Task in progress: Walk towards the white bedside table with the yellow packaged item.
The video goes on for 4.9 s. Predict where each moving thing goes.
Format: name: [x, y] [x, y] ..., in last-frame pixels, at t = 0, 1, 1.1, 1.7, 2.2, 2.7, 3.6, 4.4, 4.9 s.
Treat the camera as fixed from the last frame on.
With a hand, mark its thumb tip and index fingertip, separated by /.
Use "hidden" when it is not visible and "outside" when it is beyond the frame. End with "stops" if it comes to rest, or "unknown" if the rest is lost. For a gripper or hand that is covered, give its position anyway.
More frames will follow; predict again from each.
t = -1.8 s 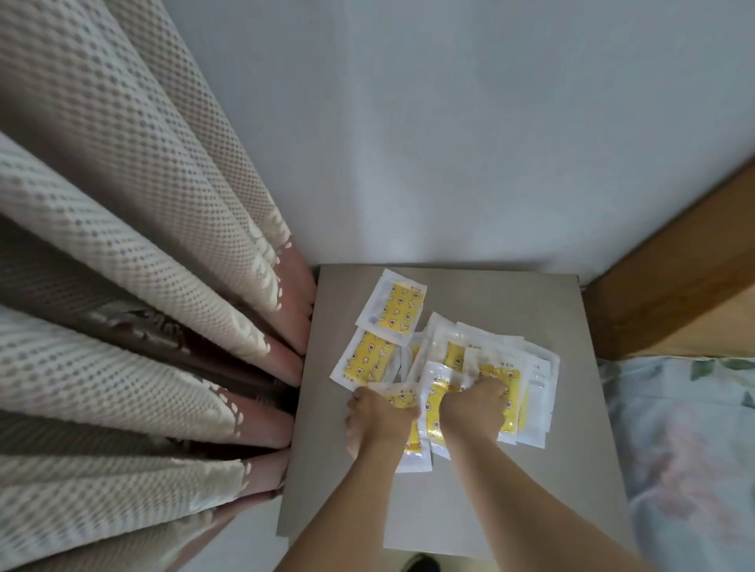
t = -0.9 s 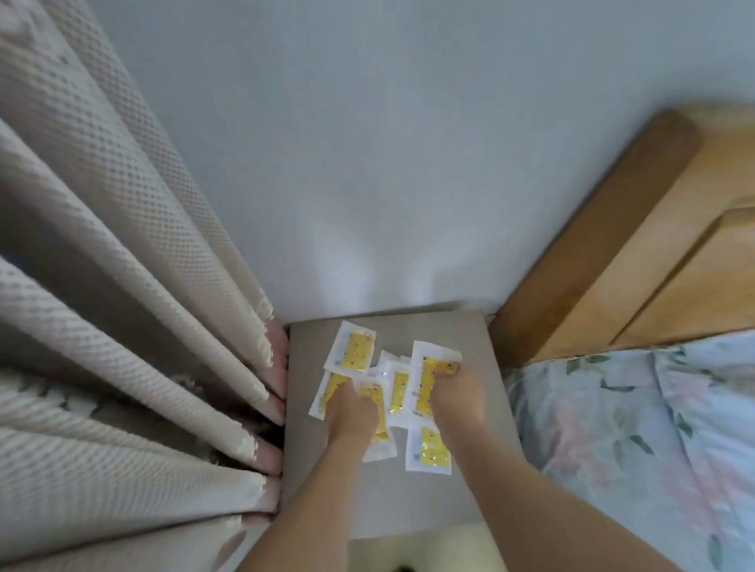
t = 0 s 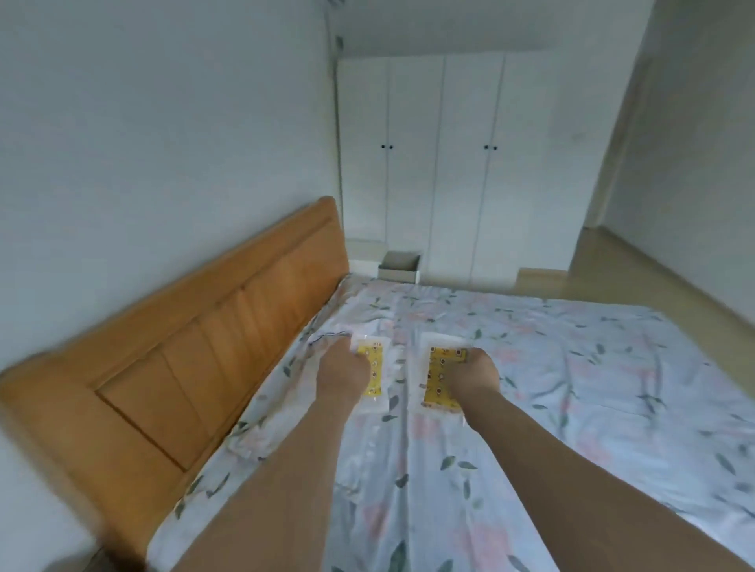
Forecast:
yellow packet with white border: [368, 372] outside outside hidden outside outside outside outside [741, 172]
yellow packet with white border: [444, 376] hidden hidden hidden hidden outside outside outside outside
left hand: [354, 357]/[356, 345] outside outside unknown

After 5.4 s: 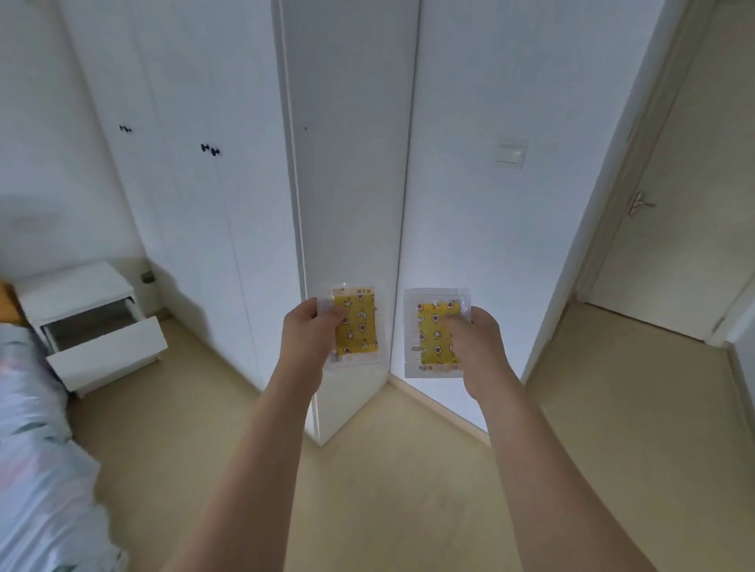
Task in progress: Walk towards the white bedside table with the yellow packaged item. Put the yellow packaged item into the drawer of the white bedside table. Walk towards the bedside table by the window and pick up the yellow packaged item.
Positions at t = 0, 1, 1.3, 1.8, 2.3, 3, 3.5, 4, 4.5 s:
yellow packet with white border: [352, 324] [111, 230] [64, 221] [25, 220] [43, 279] [71, 346] [68, 331] [68, 331] hidden
yellow packet with white border: [436, 333] [168, 221] [118, 215] [76, 217] [70, 276] [88, 337] [88, 327] [88, 327] hidden
left hand: [339, 313]/[347, 306] [92, 228]/[93, 223] [47, 218]/[49, 217] [12, 217]/[14, 216] [30, 277]/[38, 276] [67, 340]/[65, 344] [8, 235]/[2, 235] outside outside
right hand: [450, 324]/[441, 320] [175, 220]/[168, 219] [127, 215]/[122, 214] [89, 219]/[82, 217] [81, 276]/[75, 278] [94, 332]/[96, 333] [36, 233]/[37, 232] outside outside

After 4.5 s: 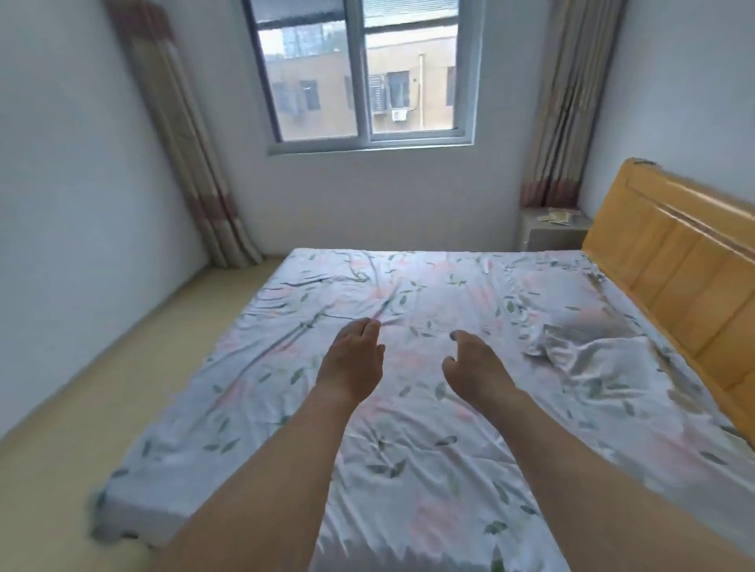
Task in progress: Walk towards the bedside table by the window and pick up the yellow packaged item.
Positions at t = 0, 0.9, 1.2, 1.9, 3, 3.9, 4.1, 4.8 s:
left hand: [380, 342]/[376, 318] outside outside outside outside [129, 162]/[135, 158] [163, 156]/[168, 152] [244, 142]/[249, 139]
right hand: [453, 358]/[454, 334] outside outside outside [15, 205]/[21, 202] [142, 169]/[150, 165] [175, 162]/[183, 159] [251, 150]/[258, 148]

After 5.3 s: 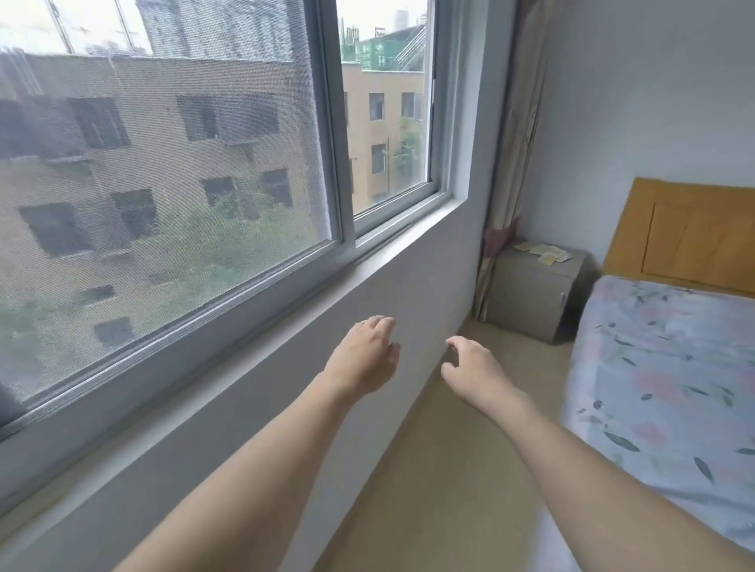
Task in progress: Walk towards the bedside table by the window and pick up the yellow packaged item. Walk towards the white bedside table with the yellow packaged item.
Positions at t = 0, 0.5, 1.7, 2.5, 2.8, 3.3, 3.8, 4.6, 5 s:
yellow packet with white border: hidden hidden [547, 250] [547, 250] [547, 250] [546, 250] [554, 225] [656, 183] [699, 208]
yellow packet with white border: hidden [550, 257] [550, 257] [550, 257] [549, 260] [561, 249] [577, 225] [671, 186] [686, 219]
left hand: [394, 339]/[392, 317] [463, 233]/[463, 225] [543, 180]/[543, 179] [536, 236]/[536, 235] [534, 245]/[534, 245] [551, 249]/[537, 246] [550, 222]/[549, 222] [652, 176]/[654, 177] [694, 199]/[694, 201]
right hand: [447, 363]/[446, 341] [503, 256]/[505, 248] [571, 191]/[573, 191] [552, 245]/[555, 248] [548, 256]/[557, 262] [565, 248]/[564, 248] [580, 222]/[580, 224] [673, 187]/[671, 188] [676, 217]/[684, 226]

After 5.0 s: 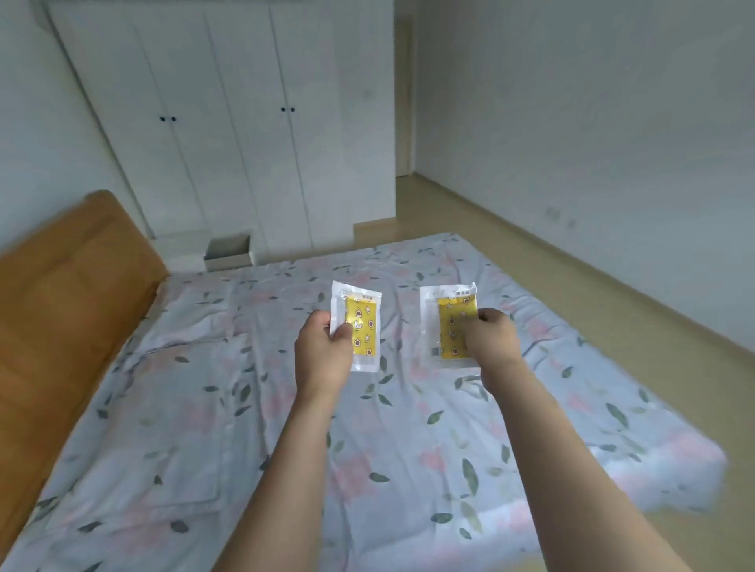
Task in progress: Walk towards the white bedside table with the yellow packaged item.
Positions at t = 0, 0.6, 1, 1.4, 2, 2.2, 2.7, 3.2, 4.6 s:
yellow packet with white border: [356, 327] outside outside outside outside [748, 153] [635, 137] [567, 121] [418, 119]
yellow packet with white border: [452, 326] outside outside outside outside outside [656, 139] [581, 123] [425, 116]
left hand: [345, 326]/[347, 328] outside outside outside outside [747, 150]/[749, 150] [636, 134]/[636, 134] [567, 118]/[568, 117] [419, 117]/[419, 116]
right hand: [472, 330]/[466, 329] outside outside outside outside outside [663, 138]/[657, 143] [585, 123]/[580, 126] [425, 117]/[426, 116]

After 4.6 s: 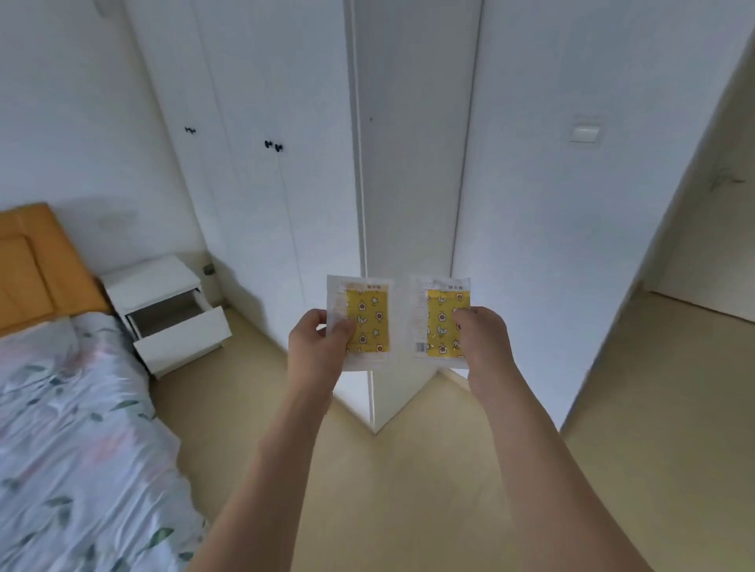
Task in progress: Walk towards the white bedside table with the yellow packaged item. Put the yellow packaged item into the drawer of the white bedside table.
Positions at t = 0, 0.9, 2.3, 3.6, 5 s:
yellow packet with white border: [362, 322] [140, 224] [141, 292] [188, 338] [147, 265]
yellow packet with white border: [441, 322] [187, 222] [166, 287] [190, 322] [151, 255]
left hand: [346, 321]/[347, 321] [135, 234]/[135, 231] [137, 288]/[132, 287] [178, 335]/[180, 335] [113, 243]/[109, 245]
right hand: [458, 323]/[459, 323] [200, 220]/[193, 222] [160, 279]/[163, 278] [196, 321]/[198, 320] [135, 237]/[135, 236]

